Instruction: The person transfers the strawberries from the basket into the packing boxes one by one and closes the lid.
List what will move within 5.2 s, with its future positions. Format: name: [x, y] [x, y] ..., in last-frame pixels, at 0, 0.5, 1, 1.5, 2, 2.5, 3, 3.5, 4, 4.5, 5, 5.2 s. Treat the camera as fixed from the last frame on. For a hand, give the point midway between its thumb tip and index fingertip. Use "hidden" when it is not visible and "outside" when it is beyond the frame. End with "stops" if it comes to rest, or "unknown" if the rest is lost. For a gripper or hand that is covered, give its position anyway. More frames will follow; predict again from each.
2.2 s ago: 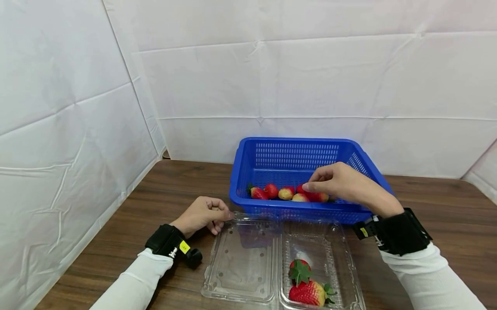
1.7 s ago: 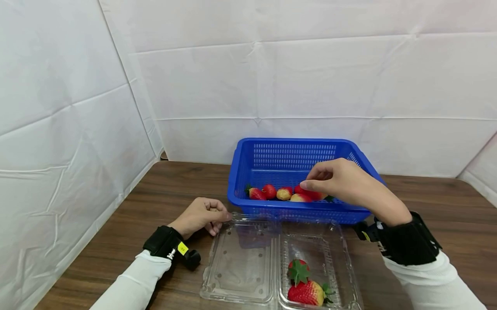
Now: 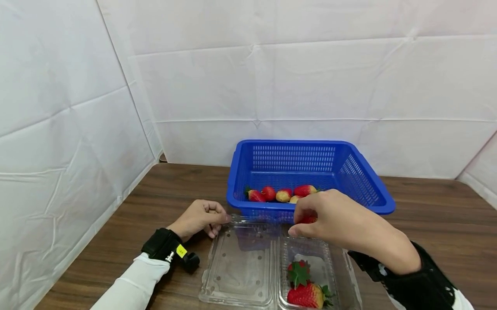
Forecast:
red strawberry with yellow shoulder: [308, 220] [305, 225] [300, 235] [300, 244] [299, 252] [299, 260] [298, 264] [299, 264] [298, 263] [297, 255] stops
right hand: [293, 230] [291, 235] [288, 245] [287, 249] [287, 253] [286, 256] [287, 258] [288, 258] [286, 254] [283, 246] [280, 237] [281, 231]

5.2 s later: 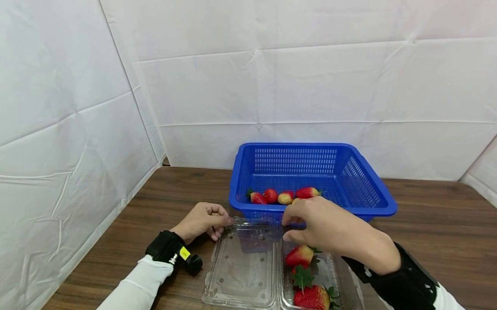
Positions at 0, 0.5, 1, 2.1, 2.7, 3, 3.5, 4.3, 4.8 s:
right hand: [283, 233] [282, 219] [286, 206] [298, 194] stops

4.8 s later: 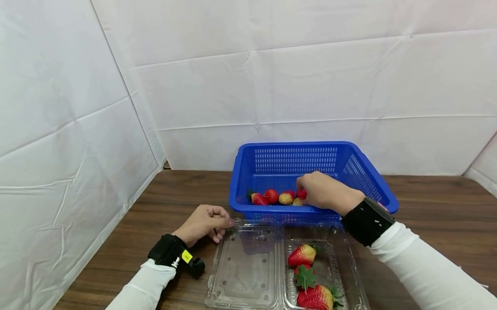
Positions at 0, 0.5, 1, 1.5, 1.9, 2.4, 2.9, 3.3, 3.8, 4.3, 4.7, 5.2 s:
half-yellow, half-red strawberry: [299, 202] [299, 202] [299, 202] [301, 204] [301, 203] [302, 203] [303, 200] [303, 198] [303, 198] [305, 195] [307, 192] [307, 189]

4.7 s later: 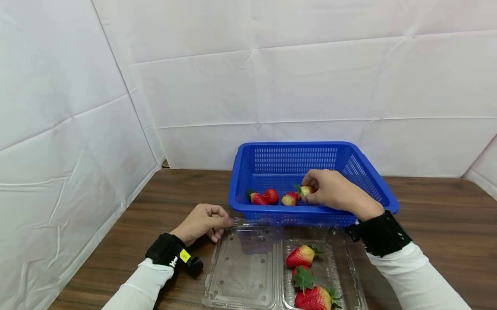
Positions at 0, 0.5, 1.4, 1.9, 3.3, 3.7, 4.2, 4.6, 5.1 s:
half-yellow, half-red strawberry: [308, 193] [307, 189] [313, 184] [312, 186] [321, 204] [326, 215] [324, 230] [324, 245] [322, 252]
right hand: [302, 191] [302, 189] [307, 185] [307, 187] [315, 206] [318, 217] [314, 235] [318, 250] [321, 255]

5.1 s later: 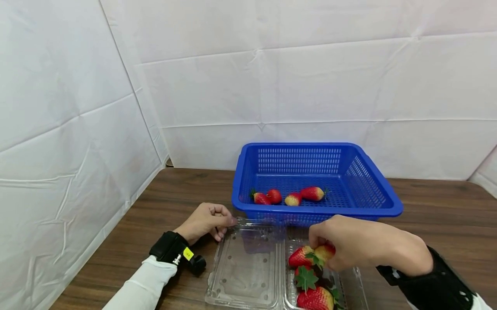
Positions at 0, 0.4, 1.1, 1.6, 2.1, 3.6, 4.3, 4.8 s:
half-yellow, half-red strawberry: [325, 253] [325, 256] [322, 261] [320, 263] [320, 264] [323, 270] stops
right hand: [324, 256] [324, 259] [320, 264] [321, 264] [321, 263] [319, 265] [310, 256] [302, 241]

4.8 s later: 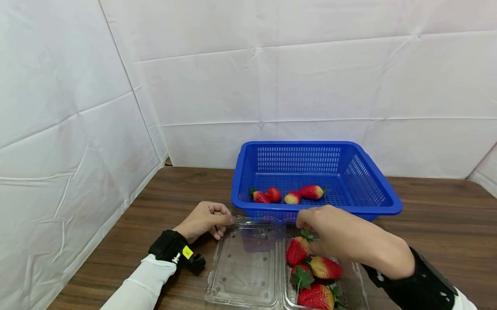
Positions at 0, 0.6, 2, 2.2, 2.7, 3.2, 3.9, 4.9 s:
right hand: [302, 239] [292, 214] [311, 190] [311, 190] [310, 191] [309, 193] [308, 196] [312, 198]

